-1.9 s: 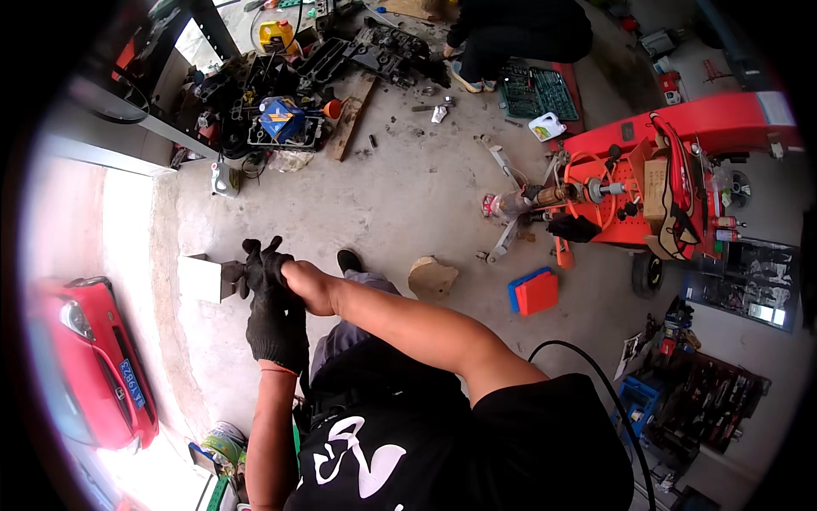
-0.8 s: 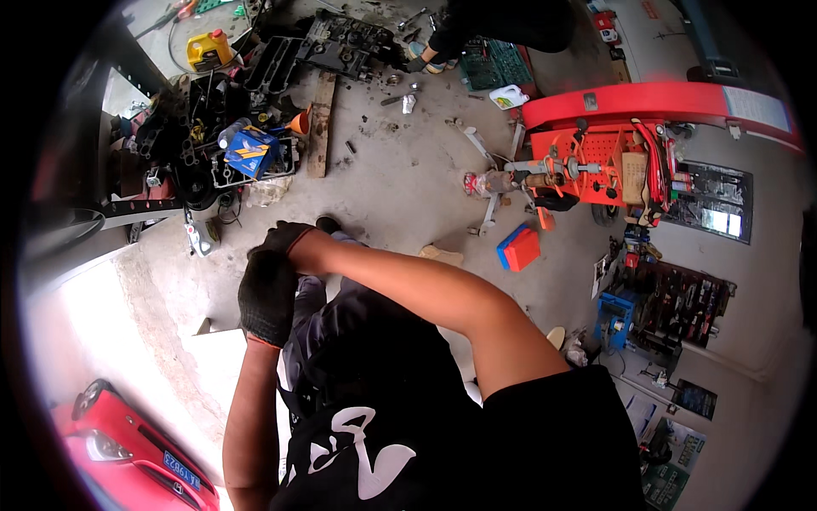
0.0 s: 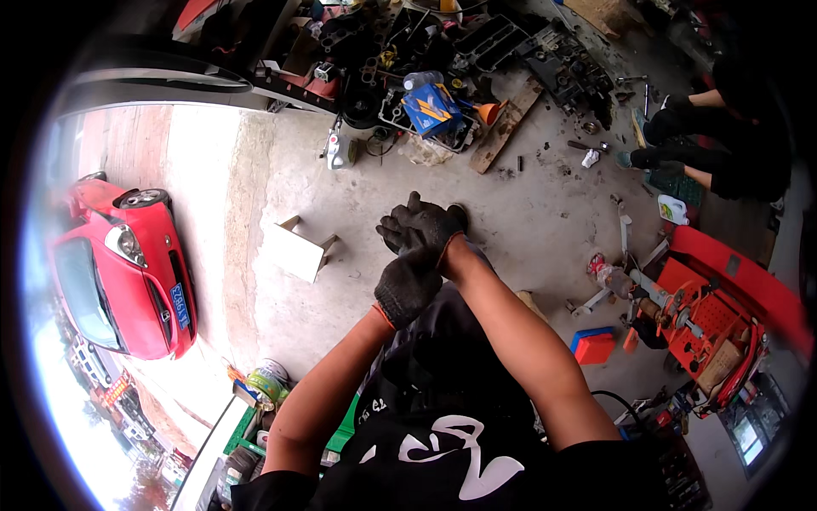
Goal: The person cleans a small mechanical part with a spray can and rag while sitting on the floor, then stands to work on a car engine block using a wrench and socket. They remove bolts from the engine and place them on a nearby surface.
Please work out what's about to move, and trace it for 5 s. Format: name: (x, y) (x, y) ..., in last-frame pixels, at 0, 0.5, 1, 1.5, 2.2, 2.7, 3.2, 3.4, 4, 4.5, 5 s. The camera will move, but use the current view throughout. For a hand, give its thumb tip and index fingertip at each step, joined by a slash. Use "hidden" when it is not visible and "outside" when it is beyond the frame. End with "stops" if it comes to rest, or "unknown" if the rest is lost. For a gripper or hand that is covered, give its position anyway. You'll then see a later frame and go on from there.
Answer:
oxygen sensor with black cable: (375, 142) (375, 142) (375, 142) (372, 148) (376, 139) (367, 132) (359, 146) (356, 133) (351, 157) (368, 204) (480, 226)
left hand: (437, 271)/(439, 259) (382, 263)/(385, 263) (364, 155)/(360, 150) (373, 158)/(371, 160) (382, 150)/(379, 149) (373, 151)/(375, 147) (359, 146)/(363, 148) (356, 156)/(357, 154) (342, 190)/(346, 178) (363, 252)/(364, 228) (347, 328)/(345, 318)
right hand: (408, 206)/(392, 202) (348, 223)/(339, 234) (390, 148)/(388, 154) (373, 155)/(370, 160) (389, 146)/(388, 147) (397, 161)/(396, 161) (449, 146)/(449, 148) (452, 139)/(454, 143) (409, 149)/(399, 153) (368, 224)/(370, 221) (487, 237)/(490, 239)

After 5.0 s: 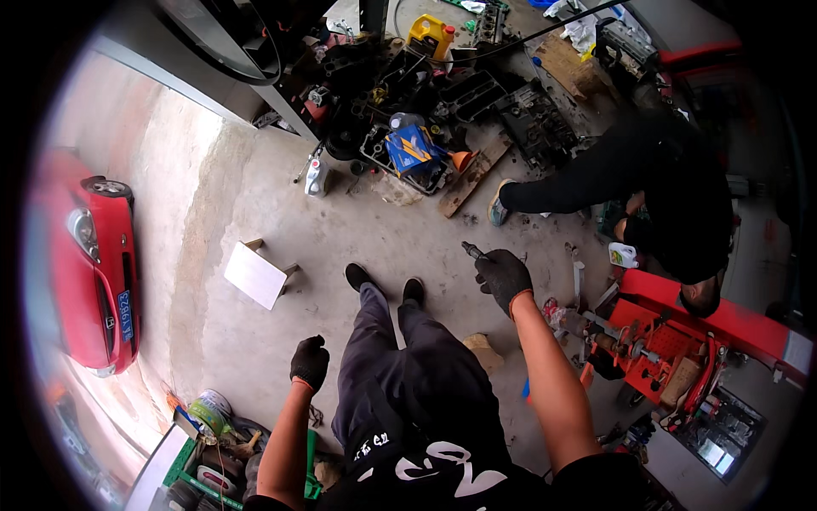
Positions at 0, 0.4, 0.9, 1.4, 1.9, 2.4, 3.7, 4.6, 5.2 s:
oxygen sensor with black cable: (476, 253) (521, 273) (530, 313) (504, 401) (439, 434) (457, 421) (538, 311) (566, 373) (573, 409)
left hand: (320, 349)/(318, 338) (311, 393)/(312, 392) (288, 316)/(292, 315) (280, 294)/(287, 293) (255, 172)/(256, 155) (300, 3)/(295, 1) (265, 17)/(268, 8) (250, 64)/(245, 42) (334, 284)/(326, 281)
right hand: (482, 263)/(482, 267) (533, 271)/(522, 291) (534, 303)/(526, 319) (517, 400)/(508, 395) (443, 422)/(435, 424) (472, 418)/(461, 415) (567, 342)/(541, 330) (569, 401)/(554, 387) (577, 426)/(572, 415)

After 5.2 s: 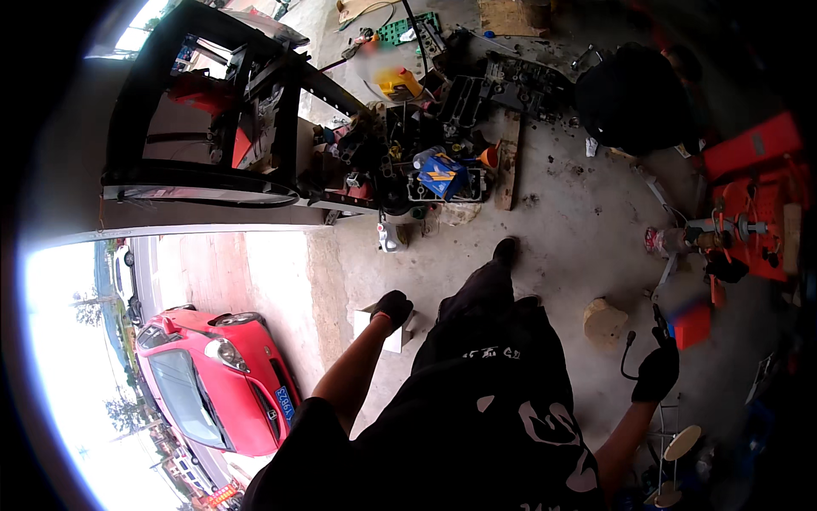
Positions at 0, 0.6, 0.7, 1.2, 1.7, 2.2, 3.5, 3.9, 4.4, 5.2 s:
oxygen sensor with black cable: (660, 324) (691, 335) (683, 332) (682, 293) (655, 231) hidden hidden (599, 215) (647, 264) (649, 387)
black cloth: hidden hidden hidden hidden hidden hidden (267, 134) (300, 115) hidden hidden
left hand: (406, 307)/(403, 307) (449, 273)/(449, 274) (441, 270)/(437, 272) (344, 199)/(339, 212) (376, 252)/(374, 251) (404, 209)/(398, 210) (268, 142)/(268, 145) (325, 137)/(325, 134) (436, 232)/(440, 218) (638, 217)/(643, 215)
right hand: (672, 343)/(662, 332) (703, 349)/(692, 342) (694, 339)/(682, 336) (689, 288)/(681, 294) (672, 214)/(661, 228) (633, 262)/(635, 275) (569, 215)/(571, 226) (608, 206)/(601, 216) (662, 296)/(649, 302) (656, 387)/(641, 386)

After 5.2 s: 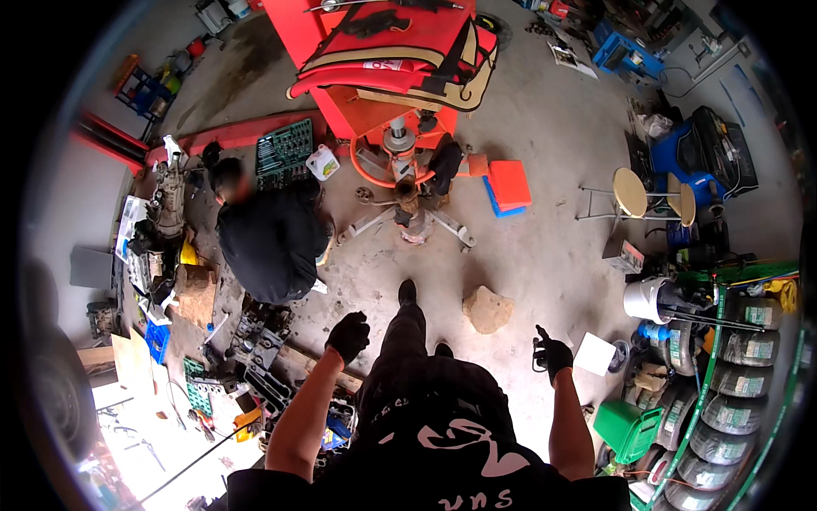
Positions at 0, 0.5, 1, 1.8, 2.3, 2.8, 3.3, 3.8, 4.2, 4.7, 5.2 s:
oxygen sensor with black cable: (541, 337) (544, 359) (557, 307) (367, 309) (316, 473) (271, 486) (294, 462) (294, 500) (298, 504) (279, 484) (278, 487)
maroon rag: (444, 164) (444, 164) (444, 164) (363, 318) (325, 424) (272, 417) (294, 379) (294, 438) (276, 448) (302, 450) (287, 450)
left hand: (367, 340)/(366, 333) (426, 174)/(425, 171) (452, 156)/(454, 148) (355, 351)/(326, 311) (310, 487)/(289, 475) (285, 501)/(256, 482) (279, 455)/(257, 445) (260, 500)/(245, 479) (273, 508)/(247, 494) (280, 508)/(257, 496) outside/(261, 499)
right hand: (543, 331)/(538, 345) (545, 366)/(539, 368) (561, 312)/(556, 317) (376, 321)/(365, 314) (305, 473)/(323, 467) (298, 488)/(297, 462) (282, 429)/(268, 410) (255, 444)/(277, 482) (298, 510)/(279, 483) (311, 485)/(307, 476) (295, 490)/(303, 483)

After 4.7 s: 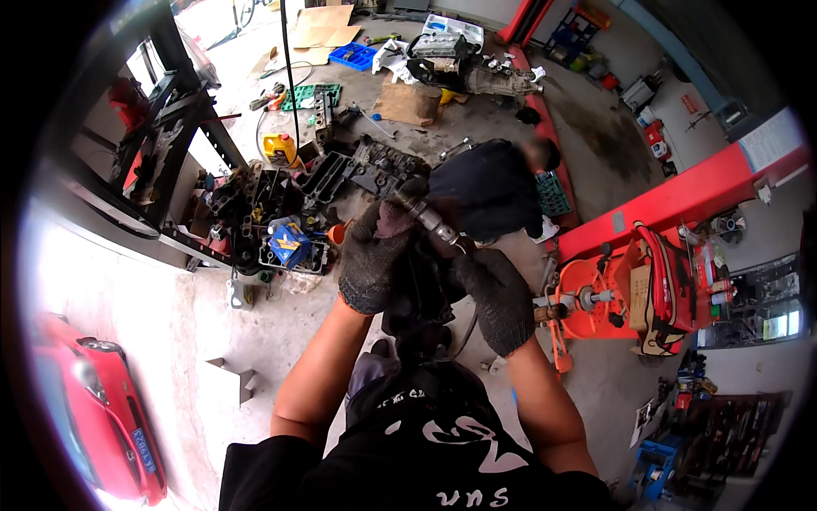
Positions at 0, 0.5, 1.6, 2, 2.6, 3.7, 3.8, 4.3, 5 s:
oxygen sensor with black cable: (434, 224) (461, 231) (472, 267) (478, 266) (477, 305) (502, 317) (512, 330) (508, 333) (493, 286)
maroon rag: (411, 243) (419, 230) (443, 233) (421, 243) (442, 280) (464, 302) (475, 309) (470, 316) (444, 284)
left hand: (422, 223)/(415, 189) (421, 234)/(424, 196) (452, 262)/(435, 195) (422, 256)/(416, 204) (463, 288)/(465, 231) (494, 334)/(478, 237) (494, 340)/(484, 244) (484, 350)/(487, 245) (485, 306)/(480, 220)
right hand: (456, 269)/(452, 262) (471, 254)/(468, 262) (470, 298)/(474, 289) (498, 287)/(488, 303) (479, 316)/(494, 310) (480, 314)/(460, 300) (486, 307)/(456, 298) (488, 311)/(465, 296) (509, 286)/(505, 305)

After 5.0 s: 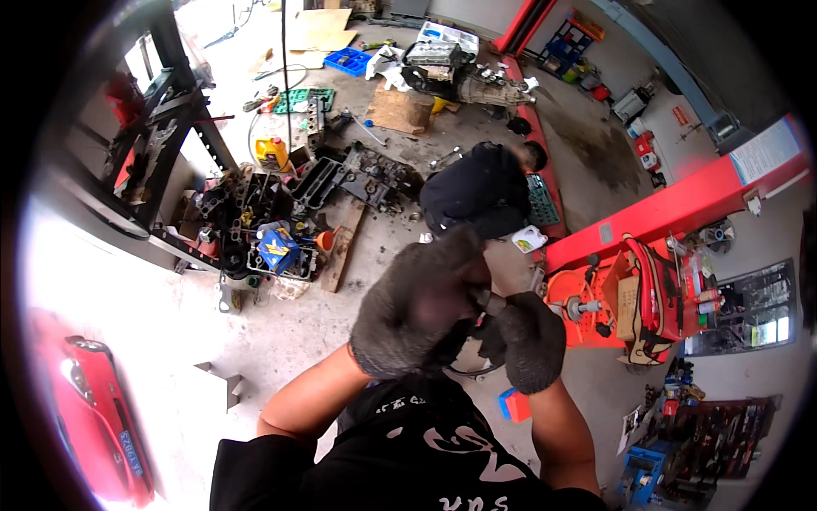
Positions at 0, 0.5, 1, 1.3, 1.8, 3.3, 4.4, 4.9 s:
oxygen sensor with black cable: (488, 301) (474, 293) (475, 275) (489, 262) (487, 269) (488, 259) (473, 290) (494, 282)
maroon rag: (443, 300) (456, 266) (438, 264) (432, 255) (476, 263) (459, 237) (435, 258) (435, 245)
left hand: (481, 322)/(480, 239) (462, 278)/(462, 240) (452, 270)/(447, 241) (464, 270)/(456, 228) (490, 305)/(482, 212) (482, 273)/(465, 169) (457, 284)/(459, 228) (426, 246)/(443, 193)
right hand: (504, 301)/(498, 320) (472, 300)/(486, 297) (498, 261)/(467, 280) (515, 267)/(467, 246) (505, 280)/(463, 261) (511, 269)/(467, 268) (492, 296)/(492, 260) (500, 310)/(507, 260)

